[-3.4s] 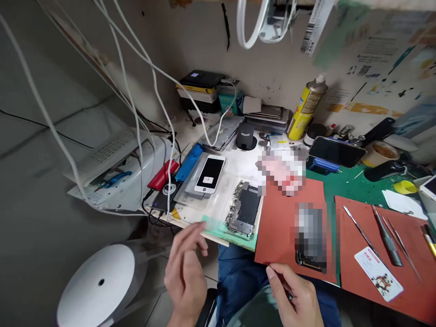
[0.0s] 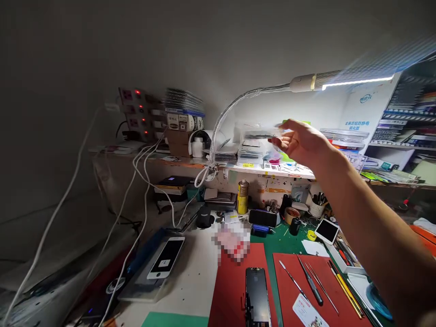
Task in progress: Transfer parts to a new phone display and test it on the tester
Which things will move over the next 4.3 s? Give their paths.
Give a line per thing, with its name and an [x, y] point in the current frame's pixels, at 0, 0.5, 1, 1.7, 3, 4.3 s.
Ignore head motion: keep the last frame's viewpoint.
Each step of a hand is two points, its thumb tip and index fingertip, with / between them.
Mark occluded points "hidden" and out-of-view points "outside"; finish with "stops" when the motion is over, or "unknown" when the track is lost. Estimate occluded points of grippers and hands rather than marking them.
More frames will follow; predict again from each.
clear plastic case with opened phone body: [260, 135] [252, 144] hidden hidden hidden hidden
black phone display assembly: [257, 295] [257, 295] [257, 295] [257, 295] [251, 306] outside
right hand: [278, 127]/[282, 126] [268, 132]/[267, 139] [279, 187]/[276, 199] [275, 287]/[275, 293] outside [263, 288]/[264, 293]

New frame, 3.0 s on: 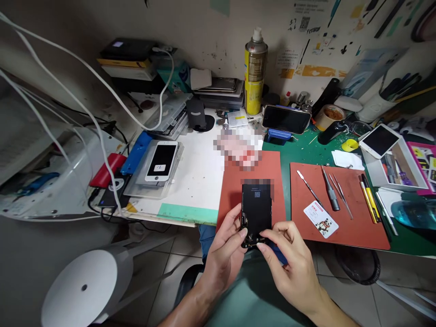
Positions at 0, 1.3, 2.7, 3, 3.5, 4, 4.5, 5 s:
black phone display assembly: [257, 213] [269, 234] [264, 224] [263, 225] [264, 227] [265, 227] [265, 226] [257, 221]
left hand: [246, 227]/[245, 204] [255, 244]/[254, 224] [253, 240]/[252, 214] [251, 241]/[251, 216] [249, 245]/[250, 218] [247, 246]/[251, 219] [250, 244]/[252, 217] [238, 229]/[248, 209]
right hand: [267, 245]/[259, 237] [276, 213]/[275, 212] [259, 242]/[276, 206] [259, 241]/[275, 207] [257, 239]/[274, 207] [256, 243]/[275, 210] [257, 240]/[275, 210] [274, 230]/[275, 215]

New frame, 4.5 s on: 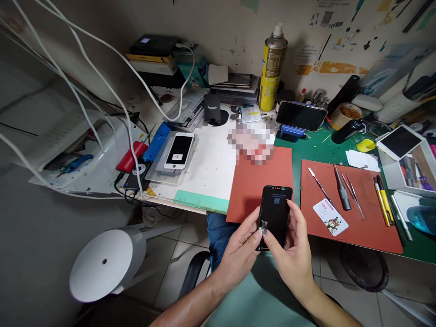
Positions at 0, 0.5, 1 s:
black phone display assembly: [275, 217] [267, 212] [266, 212]
left hand: [261, 231]/[263, 207] [249, 217]/[259, 199] [255, 218]/[256, 199]
right hand: [267, 229]/[285, 203] [283, 222]/[284, 208] [278, 223]/[275, 219]

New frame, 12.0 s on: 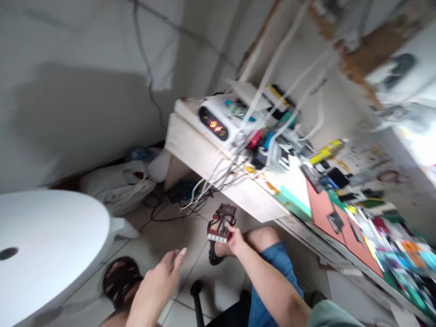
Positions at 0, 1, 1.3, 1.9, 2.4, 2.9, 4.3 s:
red tester box with black power cord: [222, 223] [327, 308] [365, 304] [361, 318] outside outside outside
left hand: [185, 252]/[182, 256] [323, 279]/[304, 269] [345, 289]/[321, 261] outside/[338, 277] outside/[327, 283] outside/[347, 298] outside/[332, 308]
right hand: [232, 226]/[228, 226] [389, 301]/[373, 290] [392, 322]/[385, 312] [335, 241]/[323, 235] [329, 257]/[320, 259] [355, 289]/[345, 302] [322, 273]/[315, 265]

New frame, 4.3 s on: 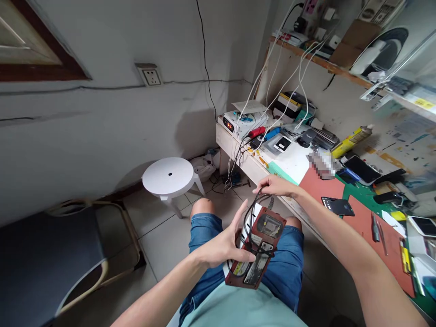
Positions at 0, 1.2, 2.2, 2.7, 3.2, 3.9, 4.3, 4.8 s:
red tester box with black power cord: [255, 246] [249, 244] [256, 208] [300, 201] [316, 173] [296, 162] stops
left hand: [255, 257]/[250, 203] [251, 256]/[251, 213] [250, 205]/[250, 189] [234, 200]/[232, 198] [244, 169]/[240, 181] unknown

